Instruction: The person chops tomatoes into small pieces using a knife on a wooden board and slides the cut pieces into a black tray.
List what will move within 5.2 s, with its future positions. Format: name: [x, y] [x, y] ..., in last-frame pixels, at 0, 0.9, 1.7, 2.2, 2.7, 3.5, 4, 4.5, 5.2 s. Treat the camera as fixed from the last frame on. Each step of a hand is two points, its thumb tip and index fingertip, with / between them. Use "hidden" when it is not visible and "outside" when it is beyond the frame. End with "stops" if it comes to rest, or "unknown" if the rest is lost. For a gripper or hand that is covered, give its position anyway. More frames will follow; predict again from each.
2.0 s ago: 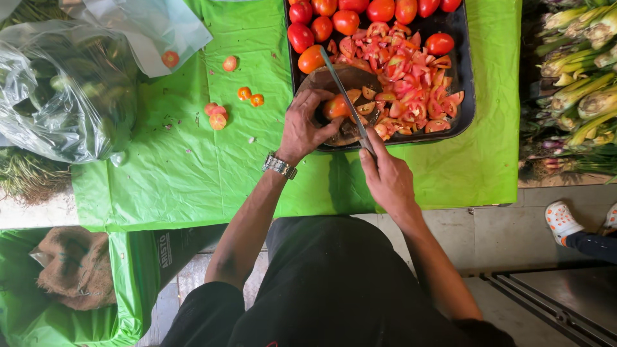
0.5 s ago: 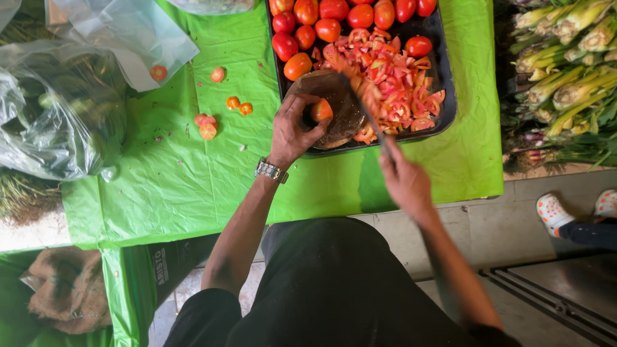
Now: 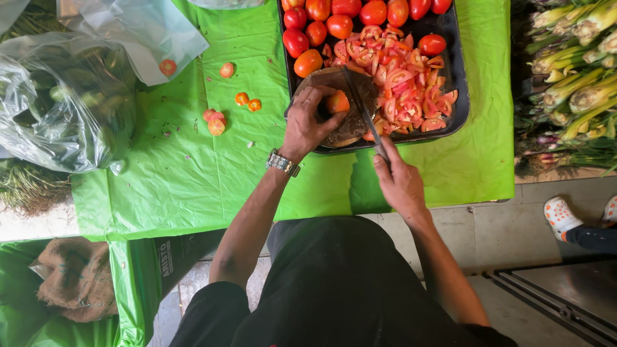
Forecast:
kitchen knife: [366, 115] [350, 110] [351, 118] [348, 102] [344, 89] [359, 137] [356, 109] [364, 123] [349, 110]
left hand: [342, 115]/[333, 93] [342, 110]/[333, 88] [342, 108]/[330, 89] [342, 107]/[329, 89] [342, 106]/[329, 88] [342, 104]/[331, 86] [342, 109]/[336, 90] [340, 107]/[335, 89] [333, 106]/[329, 91]
right hand: [377, 155]/[385, 133] [357, 149]/[364, 125] [359, 157]/[366, 134] [363, 152]/[370, 128] [354, 136]/[364, 113] [368, 172]/[374, 151] [365, 152]/[372, 131] [371, 161]/[376, 140] [360, 156]/[366, 135]

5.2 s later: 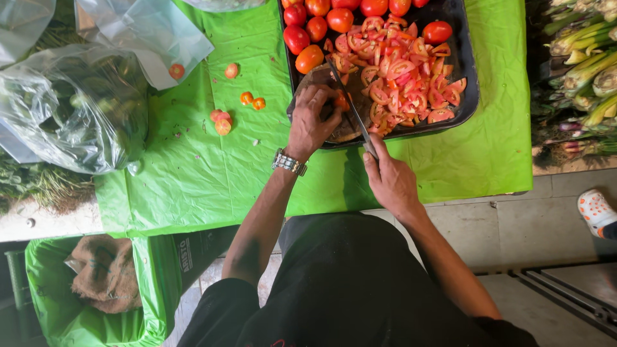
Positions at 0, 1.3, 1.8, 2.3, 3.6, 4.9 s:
kitchen knife: [355, 113] [351, 123] [349, 111] [343, 106] [390, 104] [348, 96]
orange-red plum tomato: [308, 59] [308, 59] [308, 59] [308, 59] [315, 53] [333, 102]
left hand: [338, 110]/[333, 95] [335, 112]/[331, 100] [335, 113]/[331, 101] [334, 112]/[331, 102] [327, 57]/[299, 42] [345, 115]/[333, 92]
right hand: [366, 159]/[372, 137] [362, 163]/[369, 140] [365, 159]/[372, 137] [358, 150]/[364, 128] [395, 155]/[402, 132] [363, 140]/[369, 117]

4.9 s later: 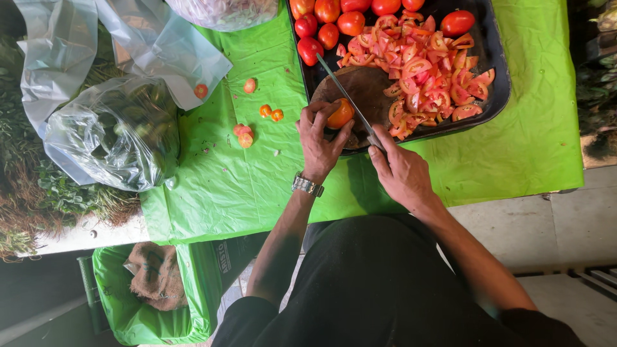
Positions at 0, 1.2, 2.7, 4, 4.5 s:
kitchen knife: [354, 106] [363, 157] [355, 118] [377, 167] [390, 157]
orange-red plum tomato: [338, 114] [297, 131] [336, 120] [344, 120] [357, 118]
tomato stem-end slice: hidden [320, 108] [284, 121] stops
left hand: [352, 125]/[337, 103] [308, 137]/[288, 121] [342, 131]/[329, 115] [353, 123]/[351, 101] [351, 126]/[372, 103]
right hand: [371, 150]/[377, 126] [368, 180]/[371, 157] [374, 167]/[382, 141] [391, 202]/[395, 177] [406, 200]/[412, 175]

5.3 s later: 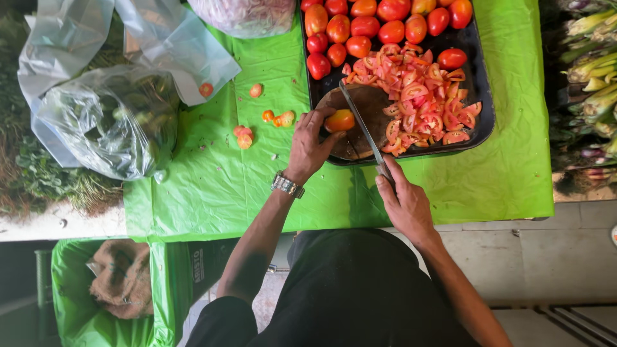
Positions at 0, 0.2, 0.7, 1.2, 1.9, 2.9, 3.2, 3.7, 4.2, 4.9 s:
kitchen knife: [365, 131] [360, 124] [348, 110] [351, 118] [357, 139] [345, 118] [363, 158] [342, 115] [354, 135] [358, 161]
right hand: [378, 179]/[385, 157] [371, 171]/[379, 150] [361, 156]/[369, 135] [366, 163]/[374, 140] [366, 175]/[374, 153] [359, 162]/[366, 140] [371, 191]/[378, 170] [359, 160]/[367, 138] [369, 181]/[375, 161] [365, 196]/[372, 174]

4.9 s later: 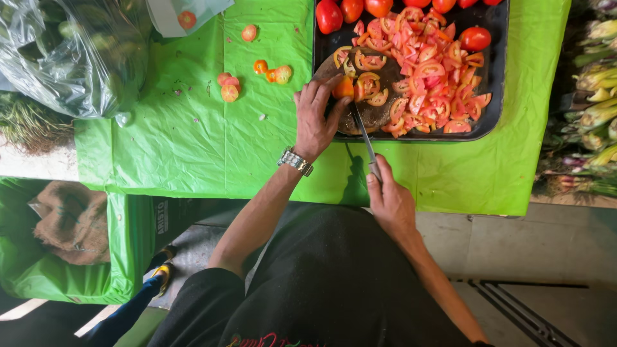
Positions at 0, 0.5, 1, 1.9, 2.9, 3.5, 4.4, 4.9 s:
kitchen knife: [365, 136] [368, 135] [368, 136] [358, 127] [354, 91] [356, 119] [360, 99] [363, 115]
right hand: [368, 175]/[378, 152] [373, 176]/[381, 154] [375, 181]/[383, 160] [362, 161]/[370, 137] [364, 145]/[375, 120] [361, 155]/[370, 132] [370, 151]/[379, 129] [370, 155]/[379, 135]

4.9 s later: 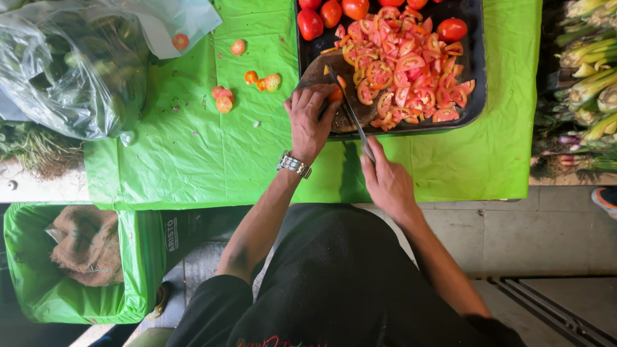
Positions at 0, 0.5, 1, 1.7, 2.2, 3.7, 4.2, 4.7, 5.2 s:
kitchen knife: [355, 120] [355, 125] [351, 116] [344, 117] [344, 109] [447, 60] hidden hidden hidden
left hand: [337, 104]/[333, 89] [335, 105]/[332, 95] [332, 105]/[331, 98] [326, 103]/[322, 96] [330, 103]/[328, 96] [272, 186]/[269, 175] [260, 239]/[257, 227] [246, 265]/[250, 256] [265, 257]/[269, 242]
right hand: [364, 157]/[371, 138] [365, 164]/[371, 145] [364, 159]/[370, 137] [359, 162]/[365, 139] [358, 153]/[364, 133] [437, 108]/[444, 87] [353, 136]/[357, 119] [266, 172]/[271, 155] [235, 178]/[238, 158]

